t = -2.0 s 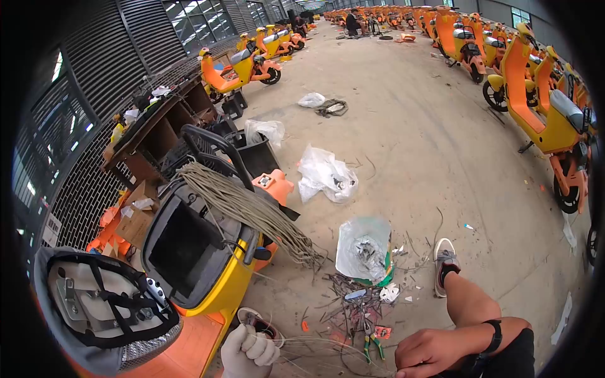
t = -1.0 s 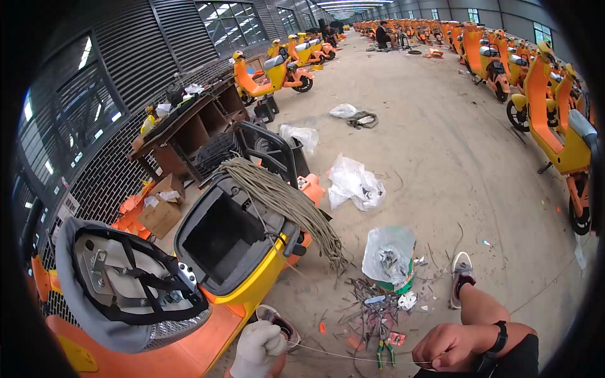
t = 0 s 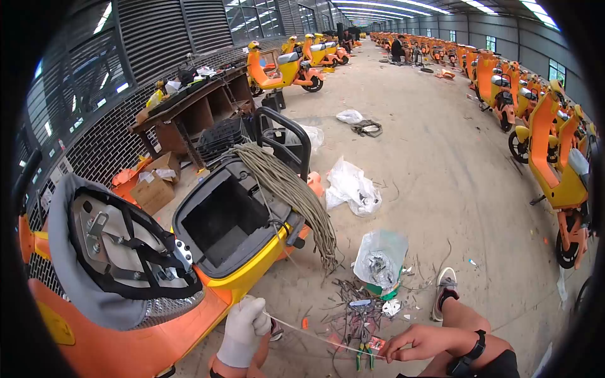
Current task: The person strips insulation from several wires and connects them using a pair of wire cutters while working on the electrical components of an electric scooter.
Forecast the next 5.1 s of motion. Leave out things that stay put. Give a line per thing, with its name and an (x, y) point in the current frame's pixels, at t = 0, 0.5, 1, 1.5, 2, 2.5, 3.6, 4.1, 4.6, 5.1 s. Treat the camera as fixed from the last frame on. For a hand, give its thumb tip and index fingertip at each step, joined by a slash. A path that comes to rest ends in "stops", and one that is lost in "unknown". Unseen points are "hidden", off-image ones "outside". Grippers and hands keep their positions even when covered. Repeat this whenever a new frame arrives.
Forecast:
thin grey cable with exposed inner wires: (320, 338) (333, 340) (329, 342) (332, 321) (348, 314) (350, 341) (321, 315) (320, 321) (328, 325) (325, 325)
left hand: (259, 303)/(251, 319) (260, 305)/(248, 320) (257, 308)/(243, 325) (262, 303)/(253, 321) (312, 318)/(306, 332) (353, 332)/(348, 339) (253, 281)/(249, 305) (241, 284)/(237, 308) (254, 284)/(243, 305) (251, 285)/(240, 308)
right hand: (395, 356)/(388, 360) (400, 353)/(393, 357) (401, 354)/(396, 360) (405, 334)/(403, 337) (401, 308)/(408, 277) (352, 352)/(349, 346) (384, 331)/(386, 340) (390, 337)/(383, 345) (398, 343)/(395, 349) (410, 343)/(407, 349)

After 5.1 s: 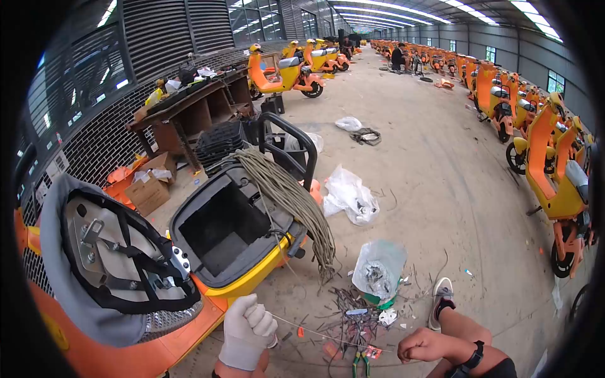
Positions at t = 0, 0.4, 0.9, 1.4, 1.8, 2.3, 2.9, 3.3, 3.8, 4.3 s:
thin grey cable with exposed inner wires: (326, 337) (333, 334) (344, 317) (347, 312) (345, 321) (341, 319) (347, 315) (339, 314) (320, 319) (348, 340)
left hand: (251, 297)/(239, 319) (240, 288)/(233, 312) (270, 303)/(261, 324) (305, 298)/(296, 314) (323, 298)/(316, 314) (320, 299)/(310, 317) (323, 300)/(314, 318) (300, 294)/(294, 315) (299, 296)/(302, 316) (343, 323)/(345, 341)
right hand: (409, 354)/(406, 360) (422, 351)/(420, 356) (429, 320)/(428, 321) (384, 320)/(385, 319) (366, 324)/(374, 322) (371, 324)/(375, 322) (377, 317)/(378, 315) (376, 319)/(385, 319) (364, 322)/(364, 308) (352, 348)/(347, 316)

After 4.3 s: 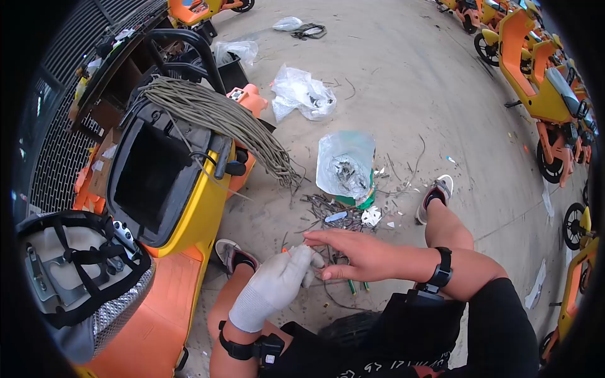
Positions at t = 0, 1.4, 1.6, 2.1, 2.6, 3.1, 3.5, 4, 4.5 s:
thin grey cable with exposed inner wires: (318, 268) (343, 244) (337, 232) (337, 247) (329, 253) (329, 241) (319, 236) (334, 258) (347, 268)
left hand: (304, 248)/(316, 269) (351, 265)/(358, 272) (322, 247)/(335, 246) (331, 266)/(341, 270) (323, 262)/(324, 265) (313, 255)/(316, 254) (297, 249)/(304, 252) (326, 270)/(327, 283) (343, 270)/(345, 282)
right hand: (324, 279)/(310, 236) (342, 226)/(341, 220) (347, 228)/(346, 222) (345, 234)/(343, 228) (343, 268)/(322, 233) (345, 244)/(340, 238) (346, 242)/(337, 233) (345, 257)/(339, 253) (349, 266)/(346, 263)

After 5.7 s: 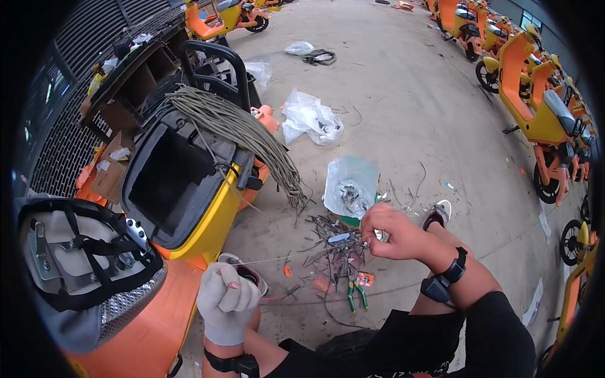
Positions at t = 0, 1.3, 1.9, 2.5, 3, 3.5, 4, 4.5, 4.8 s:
thin grey cable with exposed inner wires: (288, 256) (242, 235) (271, 249) (263, 241) (269, 247) (282, 257) (274, 255) stops
left hand: (212, 269)/(233, 289) (194, 262)/(213, 273) (160, 260)/(173, 261) (183, 261)/(202, 270) (193, 268)/(215, 282) (198, 265)/(219, 277) (188, 259)/(204, 263) (183, 257)/(198, 261) (181, 256)/(195, 260)
right hand: (371, 242)/(371, 238) (359, 238)/(352, 242) (366, 238)/(358, 241) (358, 228)/(345, 241) (348, 253)/(340, 258) (354, 258)/(350, 262) (359, 256)/(354, 260) (365, 254)/(362, 256) (372, 252)/(368, 255)

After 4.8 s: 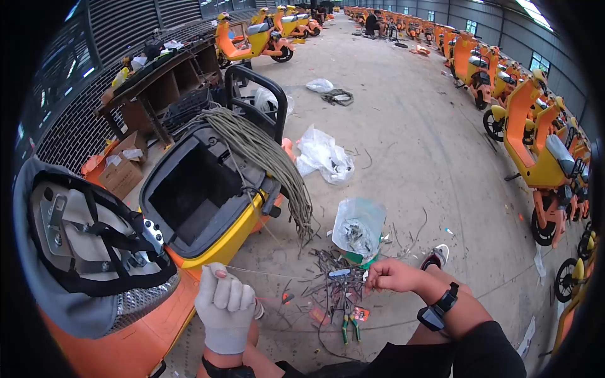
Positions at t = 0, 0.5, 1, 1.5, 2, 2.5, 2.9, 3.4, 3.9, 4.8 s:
thin grey cable with exposed inner wires: (291, 278) (294, 278) (299, 281) (305, 284) (309, 283) (307, 278) (312, 279) (317, 278) (322, 280) (341, 278)
left hand: (201, 266)/(219, 270) (199, 266)/(217, 271) (197, 268)/(214, 276) (202, 272)/(220, 282) (193, 275)/(211, 284) (188, 276)/(206, 286) (202, 275)/(220, 286) (228, 272)/(247, 280) (244, 271)/(261, 278) (333, 274)/(339, 279)
right hand: (375, 285)/(370, 287) (384, 286)/(379, 288) (394, 288)/(389, 291) (406, 291)/(401, 294) (420, 282)/(415, 285) (422, 276)/(418, 279) (410, 260)/(409, 261) (398, 254)/(399, 257) (383, 264)/(386, 266) (346, 287)/(348, 285)

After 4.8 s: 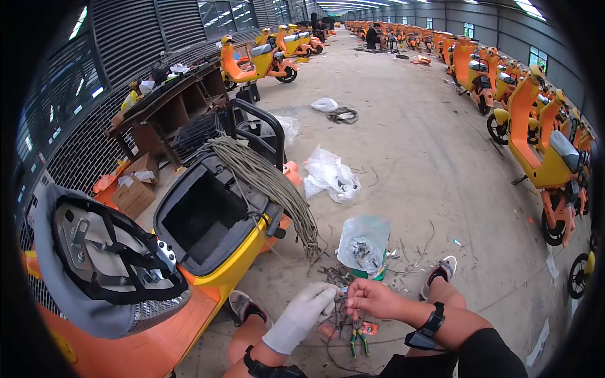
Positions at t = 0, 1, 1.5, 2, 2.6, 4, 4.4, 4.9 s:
thin grey cable with exposed inner wires: (342, 294) (337, 330) outside outside (361, 351) (354, 350) stops
left hand: (333, 290)/(340, 295) (335, 328)/(340, 329) (339, 375)/outside (383, 370)/(388, 370) (360, 350)/(360, 356) (355, 350)/(357, 349) stops
right hand: (347, 302)/(349, 300) (338, 332)/(338, 323) outside/(346, 377) outside/(389, 375) (360, 350)/(361, 350) (354, 347)/(355, 347) stops

